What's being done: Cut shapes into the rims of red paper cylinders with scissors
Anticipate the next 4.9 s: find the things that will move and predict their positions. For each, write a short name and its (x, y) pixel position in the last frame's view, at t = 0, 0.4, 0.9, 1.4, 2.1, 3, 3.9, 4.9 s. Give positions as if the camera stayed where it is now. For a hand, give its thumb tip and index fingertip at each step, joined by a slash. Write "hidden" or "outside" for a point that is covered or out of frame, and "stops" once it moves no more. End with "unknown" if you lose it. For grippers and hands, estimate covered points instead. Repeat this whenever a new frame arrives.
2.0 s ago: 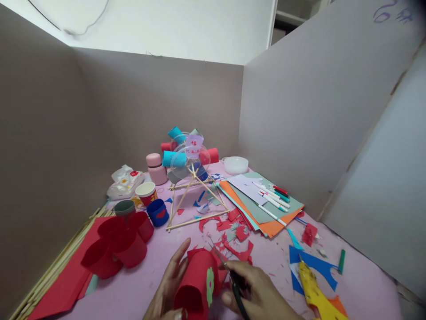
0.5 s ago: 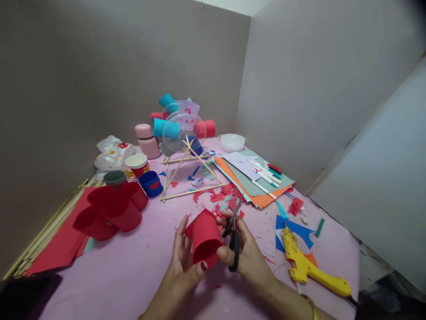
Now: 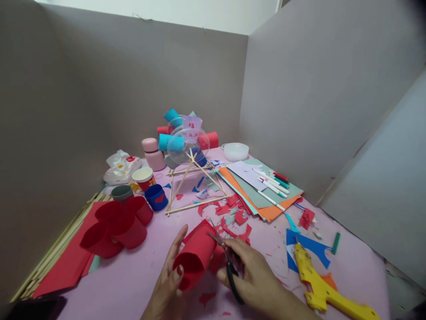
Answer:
red paper cylinder with green flower: (196, 256) (197, 260) (197, 257) (199, 262) (198, 268) (196, 265) (195, 262) (211, 271)
left hand: (180, 256)/(184, 229) (182, 263)/(190, 231) (183, 263)/(186, 228) (189, 266)/(189, 227) (189, 269)/(188, 227) (185, 262)/(185, 226) (182, 260)/(185, 229) (205, 282)/(195, 231)
right hand: (219, 273)/(216, 247) (220, 272)/(217, 249) (220, 273)/(220, 262) (223, 274)/(225, 269) (223, 275)/(223, 265) (223, 272)/(216, 259) (218, 271)/(218, 264) (220, 302)/(220, 242)

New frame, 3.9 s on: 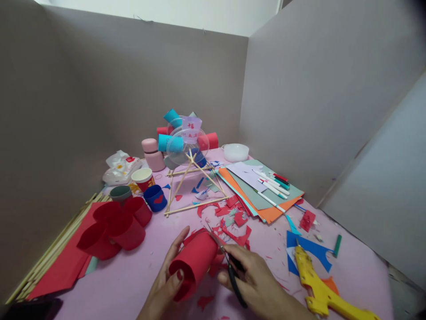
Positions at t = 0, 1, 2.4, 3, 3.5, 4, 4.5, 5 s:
red paper cylinder with green flower: (193, 264) (209, 274) (194, 264) (191, 263) (189, 263) (197, 271) (196, 271) (191, 269)
left hand: (180, 263)/(184, 230) (203, 285)/(194, 233) (185, 274)/(185, 231) unknown
right hand: (217, 274)/(217, 266) (218, 307)/(219, 244) (215, 279)/(216, 268) (215, 280)/(218, 273) (216, 277)/(216, 266) (220, 279)/(216, 258) (219, 279)/(219, 270) (219, 284)/(216, 272)

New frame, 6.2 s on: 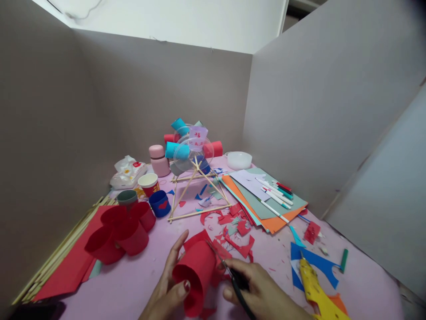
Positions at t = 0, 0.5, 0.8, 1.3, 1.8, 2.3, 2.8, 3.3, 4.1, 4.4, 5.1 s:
red paper cylinder with green flower: (194, 276) (195, 275) (195, 272) (197, 283) (187, 286) (183, 278) (182, 280) (188, 275) (187, 280) (184, 273) (186, 266)
left hand: (185, 275)/(183, 233) (186, 274)/(184, 233) (183, 262)/(183, 233) (186, 274)/(188, 236) (187, 276)/(189, 236) (176, 260)/(182, 233) (179, 263)/(184, 234) (177, 260)/(183, 234) (179, 261)/(186, 234) (176, 256)/(179, 233) (177, 250)/(177, 232)
right hand: (222, 300)/(220, 286) (219, 299)/(229, 294) (219, 297)/(222, 291) (220, 299)/(215, 286) (224, 301)/(223, 300) (221, 299)/(214, 285) (221, 302)/(221, 296) unknown

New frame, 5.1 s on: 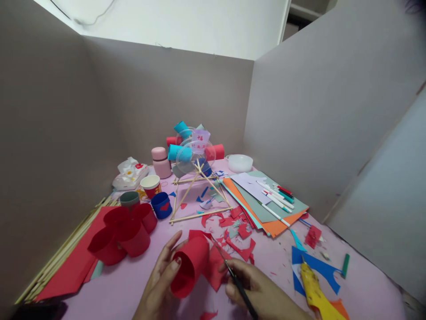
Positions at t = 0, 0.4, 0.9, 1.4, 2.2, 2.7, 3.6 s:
red paper cylinder with green flower: (190, 265) (183, 265) (182, 267) (200, 264) (198, 300) (198, 300) hidden
black-handled scissors: (230, 272) (230, 266) (240, 254) (238, 248) (238, 247) (238, 247) (233, 259)
left hand: (180, 250)/(179, 233) (172, 242)/(171, 229) (172, 242)/(175, 230) (187, 248)/(186, 231) (212, 236)/(217, 241) (204, 229)/(205, 232) unknown
right hand: (221, 295)/(219, 284) (236, 284)/(224, 256) (247, 265)/(235, 237) (243, 262)/(233, 236) (238, 257)/(232, 237) (241, 260)/(236, 234) (230, 272)/(228, 245)

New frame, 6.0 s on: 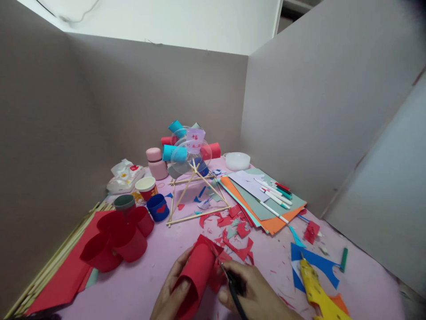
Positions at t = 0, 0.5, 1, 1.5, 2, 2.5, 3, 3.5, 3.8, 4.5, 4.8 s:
red paper cylinder with green flower: hidden hidden (193, 280) (196, 283) (193, 282) (192, 288) (189, 288) (193, 294) (192, 294) (210, 292) (208, 287)
black-handled scissors: (229, 281) (231, 280) (230, 280) (231, 279) (231, 280) (230, 279) (229, 280) (228, 278) (229, 279) (239, 285) (244, 270)
right hand: (215, 303)/(217, 289) (220, 295)/(227, 293) (218, 303)/(224, 296) (218, 298)/(220, 291) (220, 301)/(228, 296) (222, 301)/(228, 294) (225, 305)/(226, 296) (226, 302)/(226, 293) (225, 303)/(231, 300) outside/(220, 265) (230, 286)/(224, 254)

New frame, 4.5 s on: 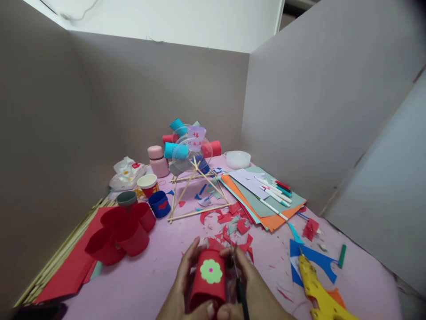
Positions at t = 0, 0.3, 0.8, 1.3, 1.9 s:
red paper cylinder with green flower: (209, 280) (206, 276) (198, 277) (199, 281) (201, 285)
black-handled scissors: (238, 276) (242, 263) (230, 268) stops
left hand: (215, 294)/(199, 243) (197, 279)/(197, 240) (192, 283)/(193, 239) (191, 281)/(194, 239) (194, 289)/(195, 240)
right hand: outside/(220, 259) (229, 277)/(223, 249) (227, 292)/(223, 273) (225, 292)/(224, 278) (228, 294)/(221, 272)

